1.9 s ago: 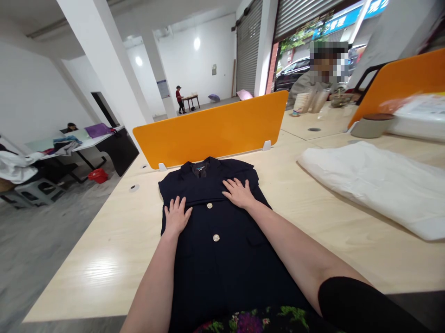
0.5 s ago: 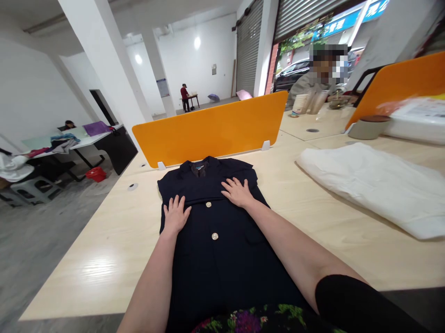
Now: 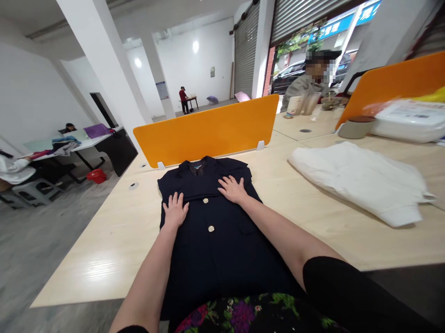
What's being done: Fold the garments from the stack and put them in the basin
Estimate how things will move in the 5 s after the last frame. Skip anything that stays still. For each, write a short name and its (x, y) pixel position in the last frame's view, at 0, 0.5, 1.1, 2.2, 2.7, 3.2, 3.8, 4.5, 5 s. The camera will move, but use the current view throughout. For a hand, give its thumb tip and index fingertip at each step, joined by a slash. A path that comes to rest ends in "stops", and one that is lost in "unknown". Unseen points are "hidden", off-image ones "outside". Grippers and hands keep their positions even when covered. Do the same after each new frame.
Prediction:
navy blazer with gold buttons: (212, 224) (212, 224) (212, 224) (213, 233) (212, 226) (209, 201) (207, 200) (212, 211) (193, 232)
left hand: (187, 203)/(181, 194) (186, 206)/(179, 196) (191, 250)/(191, 232) (153, 290)/(165, 270) (129, 213)/(131, 210) (162, 189)/(163, 194) (169, 199)/(158, 202) (208, 218)/(209, 207) (211, 238)/(207, 227)
right hand: (219, 187)/(218, 181) (224, 189)/(227, 179) (239, 223)/(233, 209) (307, 281)/(274, 247) (296, 186)/(282, 189) (244, 174)/(244, 176) (241, 183)/(243, 176) (252, 191)/(253, 188) (167, 210)/(173, 206)

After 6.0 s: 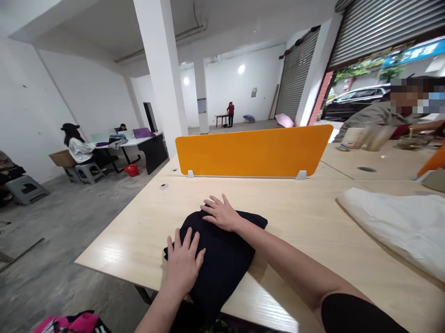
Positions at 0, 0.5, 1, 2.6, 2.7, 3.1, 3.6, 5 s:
navy blazer with gold buttons: (217, 254) (211, 252) (210, 284) outside outside hidden hidden hidden
left hand: (201, 249)/(200, 234) (185, 247)/(170, 235) (176, 270)/(169, 263) unknown
right hand: (203, 220)/(199, 210) (212, 216)/(210, 204) (237, 241)/(240, 238) (191, 309)/(185, 299) (216, 288)/(209, 278) (275, 272)/(273, 272) (278, 271)/(273, 273) unknown

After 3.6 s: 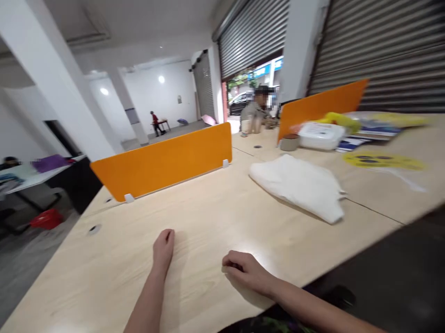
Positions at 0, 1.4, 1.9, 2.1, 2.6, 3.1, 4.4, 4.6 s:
white zip jacket with round badge: (298, 184) hidden (208, 245) (209, 248) (179, 254) (187, 252) (170, 263) (172, 261)
left hand: (174, 232)/(175, 234) (167, 226)/(169, 230) (183, 243)/(176, 219) (194, 250)/(196, 239) (121, 300)/(125, 297) (158, 277)/(160, 253) (113, 240)/(110, 233) (108, 267)/(108, 263)

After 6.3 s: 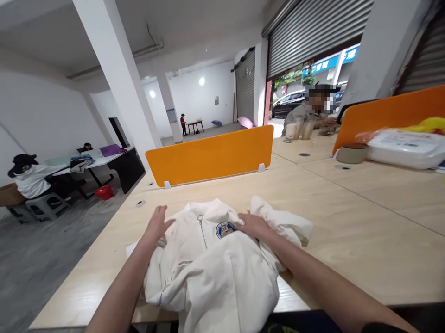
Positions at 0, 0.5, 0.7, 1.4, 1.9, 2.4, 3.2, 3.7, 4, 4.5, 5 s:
white zip jacket with round badge: (214, 264) (218, 256) (217, 247) (211, 234) (210, 232) (207, 239) (205, 237) (210, 243) stops
left hand: (171, 224)/(167, 215) (158, 232)/(160, 230) (143, 223)/(144, 214) (180, 228)/(178, 221) (175, 228)/(176, 227) unknown
right hand: (237, 226)/(238, 221) (264, 212)/(257, 206) (273, 198)/(266, 192) (248, 211)/(246, 207) (225, 259)/(221, 263) (277, 235)/(276, 226) (270, 259)/(261, 249) (279, 259)/(271, 245) (291, 268)/(274, 247) (244, 217)/(244, 206) (245, 212)/(245, 209)

